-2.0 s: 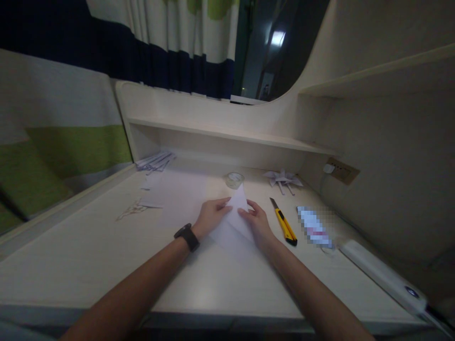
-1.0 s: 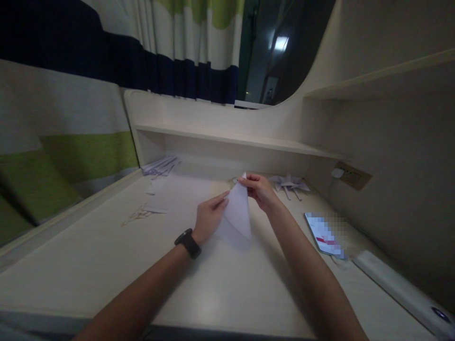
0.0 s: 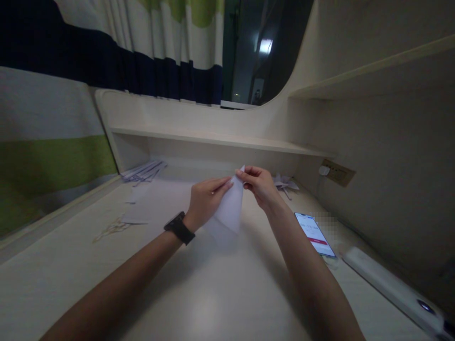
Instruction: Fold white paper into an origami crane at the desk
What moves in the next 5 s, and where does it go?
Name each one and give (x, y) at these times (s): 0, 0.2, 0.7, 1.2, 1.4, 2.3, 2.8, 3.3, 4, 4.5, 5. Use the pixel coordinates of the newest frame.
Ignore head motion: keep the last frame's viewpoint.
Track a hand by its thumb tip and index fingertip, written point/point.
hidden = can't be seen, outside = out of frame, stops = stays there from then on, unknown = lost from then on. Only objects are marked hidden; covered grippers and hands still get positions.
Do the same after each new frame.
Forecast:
right hand: (237, 172)/(238, 175) (237, 171)/(237, 174) (238, 171)/(239, 172) (239, 170)/(240, 172) (240, 169)/(241, 171) (243, 166)/(244, 168) (245, 166)/(245, 168) (245, 166)/(246, 167) (240, 170)/(241, 171) (244, 166)/(245, 168) (237, 170)/(238, 176)

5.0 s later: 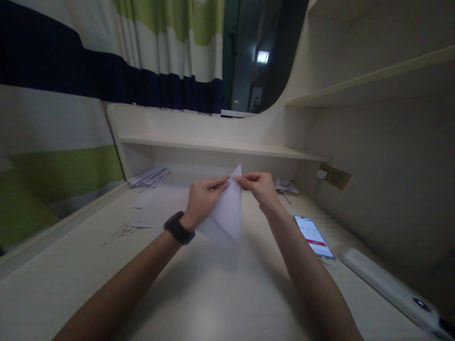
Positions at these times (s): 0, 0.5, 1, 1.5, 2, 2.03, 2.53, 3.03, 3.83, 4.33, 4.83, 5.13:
white paper sheet: (227, 214) (226, 213) (228, 210) (230, 218) (234, 234) (233, 234) (223, 232) (221, 236) (215, 244) (213, 240) (201, 236) (197, 234)
left hand: (229, 184)/(231, 178) (228, 182)/(228, 175) (226, 180)/(224, 173) (228, 187)/(226, 181) (229, 198)/(229, 199) (228, 199)/(228, 200) (219, 204)/(218, 206) (217, 205)/(216, 208) (213, 203)/(209, 209) (211, 202)/(207, 208) (198, 199)/(193, 203) (193, 198)/(187, 202)
right hand: (235, 176)/(237, 180) (234, 176)/(235, 182) (231, 180)/(232, 184) (234, 190)/(235, 199) (234, 199)/(238, 208) (233, 200)/(238, 209) (228, 211)/(230, 217) (226, 214)/(230, 220) unknown

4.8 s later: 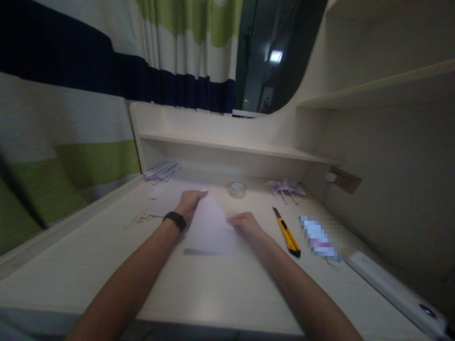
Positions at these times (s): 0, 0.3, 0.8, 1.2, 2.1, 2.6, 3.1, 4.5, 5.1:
white paper sheet: (210, 228) (207, 226) (214, 216) (230, 233) (219, 223) (243, 240) (245, 255) (249, 254) (235, 246)
left hand: (209, 194)/(204, 197) (204, 193)/(198, 196) (211, 191)/(207, 196) (228, 199)/(225, 205) (212, 193)/(208, 197) (224, 202)/(224, 201) (232, 238)/(232, 241) (234, 232)/(230, 235) (216, 225)/(214, 227)
right hand: (226, 221)/(228, 226) (226, 224)/(228, 228) (245, 217)/(244, 218) (232, 214)/(232, 215) (250, 226)/(247, 227) (244, 225)/(246, 227) (243, 238)/(240, 239) (244, 232)/(242, 233) (261, 232)/(258, 233)

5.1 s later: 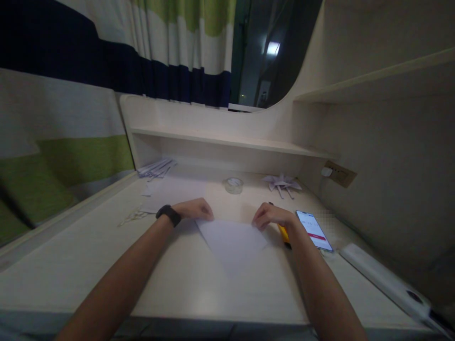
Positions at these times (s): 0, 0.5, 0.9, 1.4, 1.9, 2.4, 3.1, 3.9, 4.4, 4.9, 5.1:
white paper sheet: (231, 242) (236, 244) (248, 246) (241, 251) (229, 219) (234, 200) (236, 218) (237, 222) (239, 223) (239, 228) (235, 214)
left hand: (212, 220)/(210, 223) (215, 221)/(214, 224) (204, 220)/(203, 223) (235, 230)/(232, 233) (220, 207)/(218, 211) (226, 200)/(223, 199) (222, 212)/(220, 215) (220, 216)/(222, 216) (218, 214)/(223, 211) (216, 208)/(220, 203) (211, 193)/(220, 199)
right hand: (257, 226)/(254, 227) (241, 225)/(241, 227) (252, 225)/(251, 226) (243, 229)/(241, 230) (257, 203)/(254, 204) (239, 201)/(239, 202) (243, 217)/(241, 217) (246, 220)/(243, 216) (248, 219)/(244, 213) (251, 219)/(243, 209) (248, 211)/(245, 204)

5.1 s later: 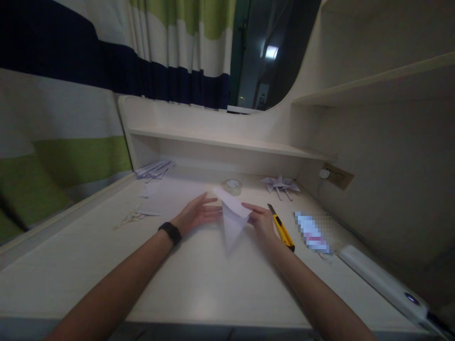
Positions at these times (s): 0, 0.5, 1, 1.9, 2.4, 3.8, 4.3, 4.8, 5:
white paper sheet: (233, 216) (218, 220) (224, 241) (233, 216) (231, 236) (224, 236) (222, 234) (219, 229) (219, 228)
left hand: (210, 194)/(219, 200) (218, 205)/(215, 210) (231, 225)/(227, 231) (230, 213)/(232, 217) (237, 223)/(236, 225) (232, 219)/(228, 225) (229, 218)/(226, 222) (225, 214)/(221, 217) (224, 213)/(220, 217)
right hand: (246, 213)/(244, 205) (236, 226)/(230, 215) (234, 217)/(231, 217) (245, 211)/(243, 210) (246, 205)/(243, 210) (235, 217)/(237, 225) (233, 221)/(235, 228) (231, 224)/(235, 230) (230, 225)/(236, 232)

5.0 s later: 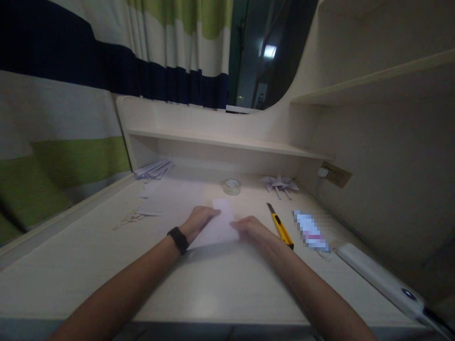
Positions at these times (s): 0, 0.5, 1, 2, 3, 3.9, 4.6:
white paper sheet: (218, 227) (218, 224) (216, 223) (215, 220) (235, 255) (223, 219) (239, 234)
left hand: (223, 213)/(220, 216) (221, 210)/(217, 214) (221, 209)/(217, 214) (219, 205)/(216, 210) (228, 228)/(225, 234) (212, 204)/(211, 209) (228, 221)/(227, 227)
right hand: (230, 224)/(236, 231) (230, 221)/(236, 229) (229, 223)/(235, 231) (231, 217)/(237, 232) (233, 234)/(232, 235) (252, 215)/(247, 214) (241, 216)/(241, 216)

